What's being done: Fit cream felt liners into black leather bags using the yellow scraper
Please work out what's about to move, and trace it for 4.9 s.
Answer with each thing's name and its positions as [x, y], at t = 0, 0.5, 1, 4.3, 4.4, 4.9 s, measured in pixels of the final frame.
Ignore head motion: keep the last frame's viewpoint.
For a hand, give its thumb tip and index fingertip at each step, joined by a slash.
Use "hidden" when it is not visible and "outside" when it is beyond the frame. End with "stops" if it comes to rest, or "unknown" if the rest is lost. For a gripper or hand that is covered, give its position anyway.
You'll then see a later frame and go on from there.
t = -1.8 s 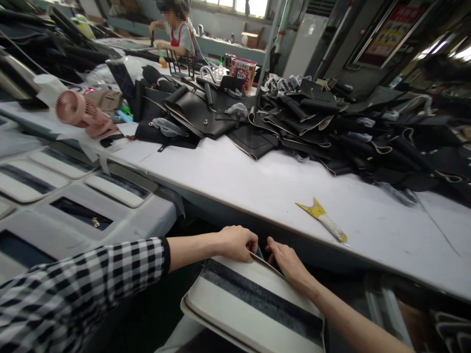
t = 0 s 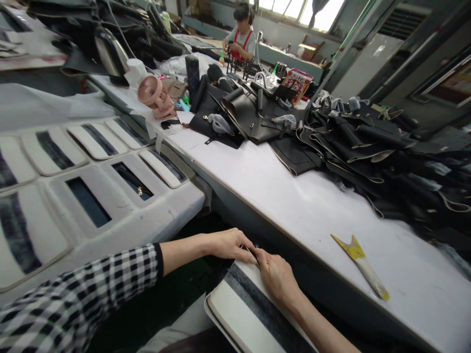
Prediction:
black leather bag with striped cream liner: [254, 309] [255, 302] [263, 309] [273, 317] [277, 325] [286, 334]
left hand: [256, 261]/[258, 259] [252, 250]/[247, 260] unknown
right hand: [258, 250]/[250, 257] [255, 247]/[248, 259] [252, 251]/[245, 257] outside outside outside

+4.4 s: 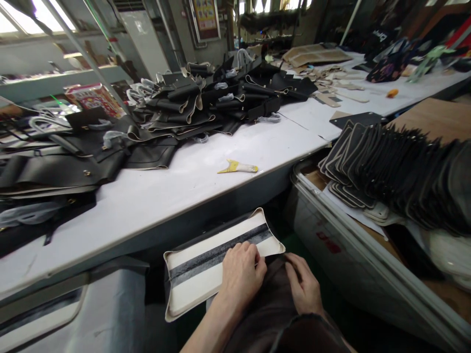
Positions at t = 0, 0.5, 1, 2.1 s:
left hand: [259, 256]/[257, 263] [254, 273]/[252, 260] [236, 269]/[238, 276] [203, 288]/[203, 291]
right hand: [287, 264]/[281, 256] [267, 281]/[265, 260] [252, 287]/[250, 266] [223, 305]/[215, 286]

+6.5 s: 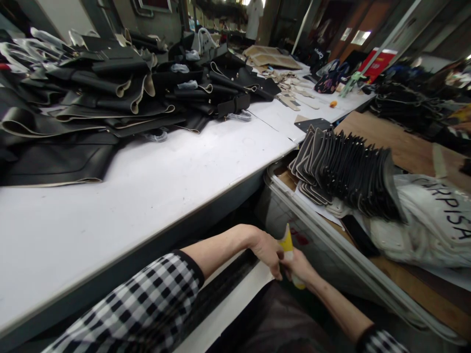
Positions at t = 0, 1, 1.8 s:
black leather bag with striped cream liner: [217, 299] [222, 292] [222, 290]
yellow scraper: hidden [293, 289] [283, 289]
left hand: [283, 282]/[285, 263] [269, 269]/[282, 249] [273, 268]/[281, 266]

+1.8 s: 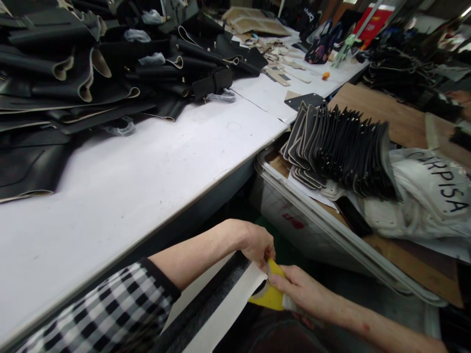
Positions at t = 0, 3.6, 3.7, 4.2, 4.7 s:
black leather bag with striped cream liner: [210, 306] [200, 317] [200, 318] [199, 314] [197, 315]
yellow scraper: [278, 292] hidden [264, 224] [247, 216] [245, 218]
left hand: [266, 274]/[275, 267] [230, 239]/[231, 247] [231, 240]/[233, 242] [234, 241]/[226, 219] [231, 238]/[224, 248]

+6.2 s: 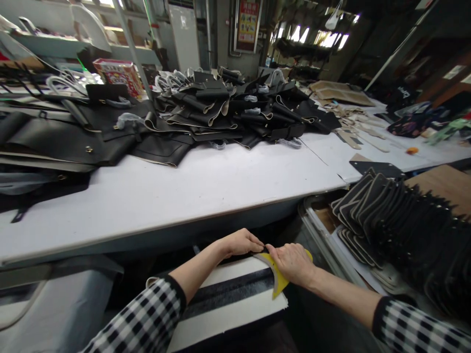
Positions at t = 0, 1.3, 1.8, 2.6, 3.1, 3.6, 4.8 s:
black leather bag with striped cream liner: [224, 296] hidden hidden [174, 307] [183, 306] [204, 300] [192, 298]
yellow scraper: [283, 267] [213, 254] [168, 263] [155, 267] [160, 269] [170, 272] [178, 272]
right hand: [269, 246]/[277, 259] [196, 245]/[204, 246] [138, 259]/[171, 256] [119, 277]/[154, 262] [122, 280]/[157, 265] [131, 281]/[167, 267] [150, 270]/[177, 267]

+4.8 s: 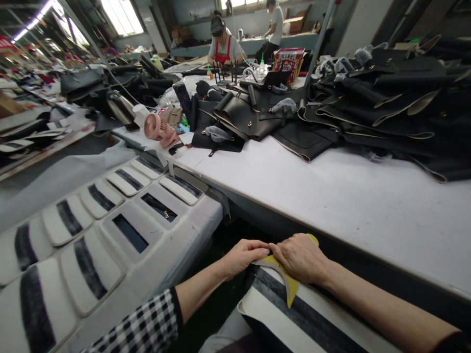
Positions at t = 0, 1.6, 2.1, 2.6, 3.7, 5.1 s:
black leather bag with striped cream liner: [305, 316] hidden hidden [337, 348] outside outside
yellow scraper: [289, 270] [233, 344] [234, 337] [234, 338] [245, 350] outside
right hand: [271, 247]/[284, 260] [225, 316]/[217, 316] [230, 312]/[219, 310] [233, 310]/[219, 305] [238, 313]/[220, 336] [254, 340]/[238, 337]

